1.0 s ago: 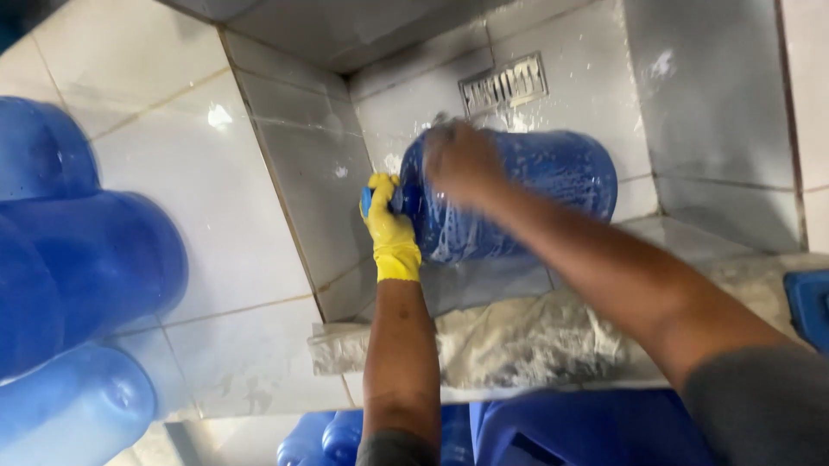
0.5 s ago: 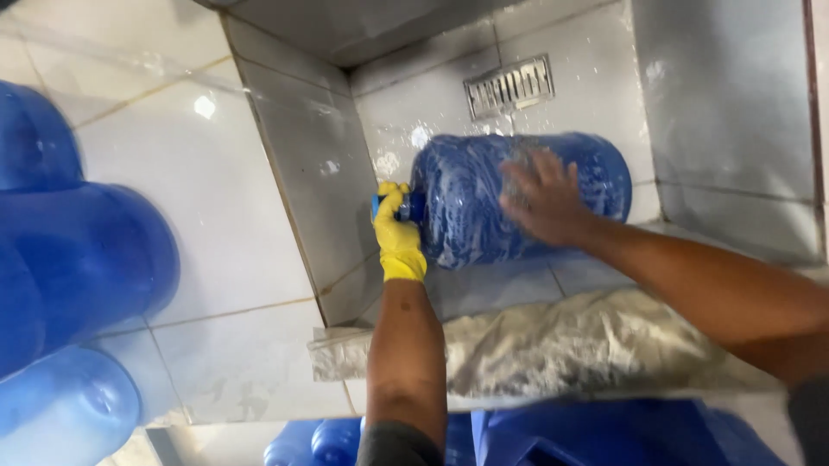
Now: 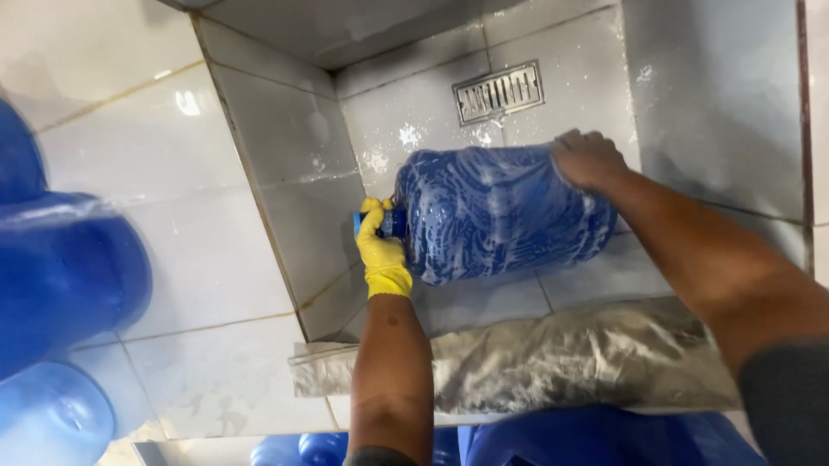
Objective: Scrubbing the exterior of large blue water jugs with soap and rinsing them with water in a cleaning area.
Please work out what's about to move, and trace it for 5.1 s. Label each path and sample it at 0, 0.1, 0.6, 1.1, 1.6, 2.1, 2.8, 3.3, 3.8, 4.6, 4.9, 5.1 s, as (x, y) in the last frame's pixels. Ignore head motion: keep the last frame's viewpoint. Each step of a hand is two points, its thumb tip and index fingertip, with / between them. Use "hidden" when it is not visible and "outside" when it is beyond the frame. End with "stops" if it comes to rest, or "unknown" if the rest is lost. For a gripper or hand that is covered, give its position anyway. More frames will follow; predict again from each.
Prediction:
large blue water jug with light blue cap: (499, 211) (495, 213) (476, 217) (476, 223) (483, 215) (475, 216) (482, 216) (480, 220) (490, 230) (504, 247) (447, 281) (398, 294)
grey steel wool scrubber: (573, 146) (569, 144) (582, 172) (572, 171) (515, 176) (563, 178) (460, 168) (432, 165) (482, 149) outside outside outside
left hand: (385, 209)/(374, 197) (382, 212)/(371, 201) (372, 220)/(373, 222) (374, 227)/(378, 231) (360, 199)/(350, 192) (364, 207)/(351, 203) (365, 209)/(362, 210) (377, 223)/(357, 206) (435, 204)/(403, 191) (417, 216)/(384, 207) (331, 270)/(312, 258) (277, 286)/(264, 270)
right hand: (548, 154)/(555, 145) (549, 163)/(558, 152) (559, 189)/(570, 164) (555, 184)/(558, 165) (480, 191)/(475, 170) (551, 191)/(553, 183) (442, 194)/(436, 178) (426, 201)/(413, 176) (479, 148)/(468, 134) (813, 176)/(826, 156) unknown

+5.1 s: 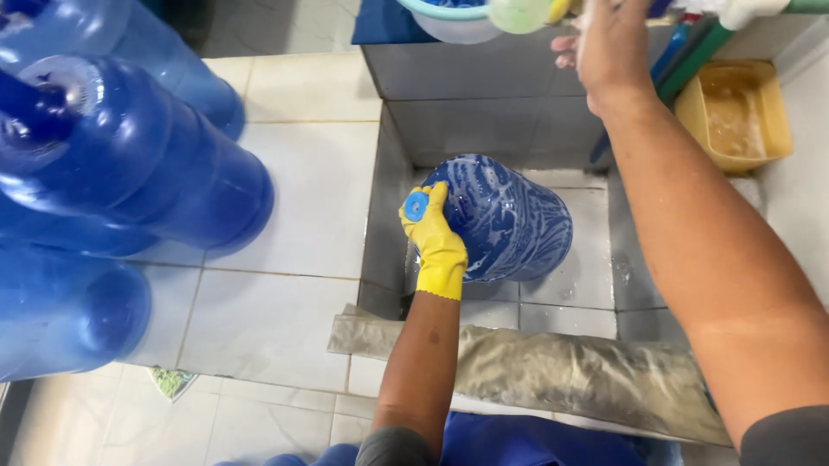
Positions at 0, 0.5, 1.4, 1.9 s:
large blue water jug with light blue cap: (490, 220) (454, 212) (429, 207) (504, 255)
left hand: (442, 185)/(419, 192) (426, 174)/(403, 177) (431, 207)/(414, 185) (524, 248)/(503, 225)
right hand: outside (488, 179)/(503, 153) (625, 70)/(653, 48) (600, 132)/(613, 139)

